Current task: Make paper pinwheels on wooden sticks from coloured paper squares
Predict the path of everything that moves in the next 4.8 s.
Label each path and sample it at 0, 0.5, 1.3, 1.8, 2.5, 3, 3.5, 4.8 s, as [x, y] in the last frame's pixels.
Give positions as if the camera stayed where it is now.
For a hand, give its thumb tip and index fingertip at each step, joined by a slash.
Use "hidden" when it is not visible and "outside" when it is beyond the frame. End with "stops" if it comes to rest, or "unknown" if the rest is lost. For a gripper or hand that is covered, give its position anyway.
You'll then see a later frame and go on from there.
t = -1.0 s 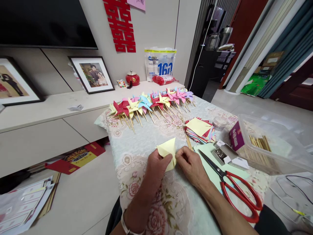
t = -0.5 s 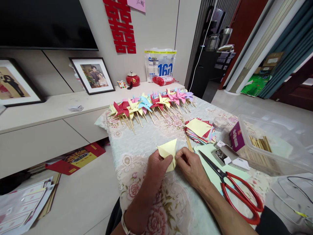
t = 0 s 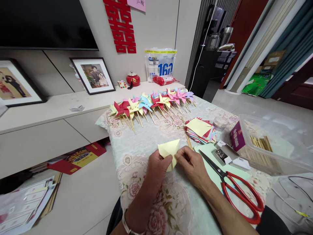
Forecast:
pale yellow paper pinwheel: [170, 152] [174, 164] [178, 167] [179, 166] [183, 154] [180, 153] [173, 155] [169, 155]
left hand: [174, 156]/[173, 152] [172, 169]/[178, 164] [174, 170]/[183, 167] [174, 169]/[181, 168] [185, 154]/[184, 151] [182, 156]/[180, 153] [172, 154]/[171, 151] [170, 156]/[169, 155]
right hand: [177, 153]/[179, 159] [183, 153]/[178, 140] [178, 169]/[172, 145] [180, 168]/[173, 143] [185, 155]/[186, 134] [181, 156]/[182, 136] [186, 150]/[185, 143] [177, 165]/[169, 168]

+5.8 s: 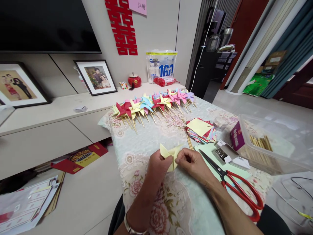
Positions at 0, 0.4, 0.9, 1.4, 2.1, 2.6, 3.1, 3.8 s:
pale yellow paper pinwheel: [171, 155] [172, 155] [172, 155] [171, 156] [174, 167] [179, 165] [179, 164] [182, 153]
left hand: [174, 158]/[173, 156] [175, 158]/[174, 156] [174, 159]/[173, 157] [174, 159]/[173, 158] [170, 167]/[172, 167] [175, 166]/[175, 165] [175, 165]/[179, 164] [189, 156]/[186, 150]
right hand: [177, 161]/[180, 164] [177, 160]/[181, 164] [177, 160]/[181, 164] [176, 160]/[181, 165] [180, 158]/[175, 143] [179, 165]/[175, 144] [182, 164]/[175, 142] [185, 154]/[185, 137]

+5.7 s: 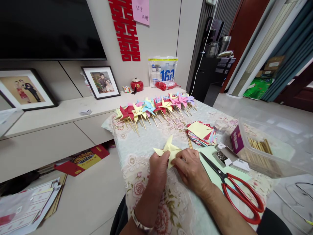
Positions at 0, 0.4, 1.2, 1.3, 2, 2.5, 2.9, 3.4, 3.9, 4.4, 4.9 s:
pale yellow paper pinwheel: [169, 150] [170, 150] [171, 152] [172, 152] [171, 154] [172, 156] stops
left hand: [171, 152]/[170, 153] [172, 152]/[172, 153] [173, 152]/[172, 151] [173, 152]/[173, 151] [173, 154]/[173, 152] [175, 157]/[176, 156] [175, 158]/[175, 159] stops
right hand: [177, 162]/[174, 165] [177, 162]/[175, 165] [183, 156]/[179, 156] [185, 155]/[180, 153] [180, 161]/[176, 158] [179, 160]/[177, 163] [181, 157]/[181, 162] stops

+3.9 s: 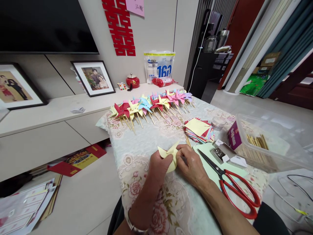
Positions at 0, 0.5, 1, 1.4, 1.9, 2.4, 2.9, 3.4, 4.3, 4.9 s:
right hand: [179, 156]/[179, 160] [180, 156]/[179, 159] [180, 156]/[179, 158] [179, 155]/[179, 160] [179, 157]/[180, 161] [178, 157]/[180, 161] [178, 154]/[178, 155] [175, 159]/[176, 140] [175, 158]/[173, 145] [225, 155]/[224, 160]

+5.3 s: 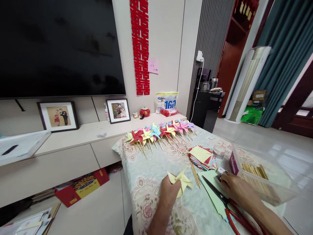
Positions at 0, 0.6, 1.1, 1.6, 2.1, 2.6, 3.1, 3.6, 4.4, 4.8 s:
right hand: [223, 180]/[225, 189] [224, 179]/[225, 187] [226, 180]/[224, 184] [226, 180]/[222, 182] [225, 180]/[222, 183] [226, 180]/[223, 183] [227, 181]/[223, 184] [225, 179]/[222, 182] [222, 175]/[223, 183] [216, 173]/[216, 178]

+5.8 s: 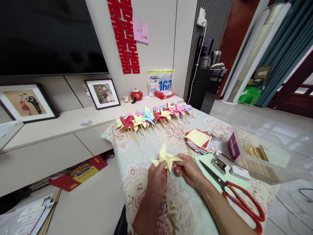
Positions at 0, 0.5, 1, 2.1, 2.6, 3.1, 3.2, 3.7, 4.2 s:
pale yellow paper pinwheel: [166, 159] [168, 152] [162, 153] [162, 153] [162, 153] [167, 157] [169, 158] stops
small metal pin: hidden hidden [177, 155] [173, 165] [175, 161] [176, 156] [176, 158] hidden hidden
left hand: [168, 161]/[168, 159] [170, 154]/[170, 154] [164, 154]/[162, 153] [164, 154]/[162, 154] [164, 154]/[163, 155] [169, 157]/[167, 158] [171, 157]/[169, 158] [175, 159]/[172, 161] [174, 159]/[172, 160]
right hand: [174, 165]/[174, 164] [175, 155]/[176, 158] [176, 155]/[178, 158] [173, 161]/[176, 164] [175, 159]/[177, 164] [178, 159]/[178, 161] stops

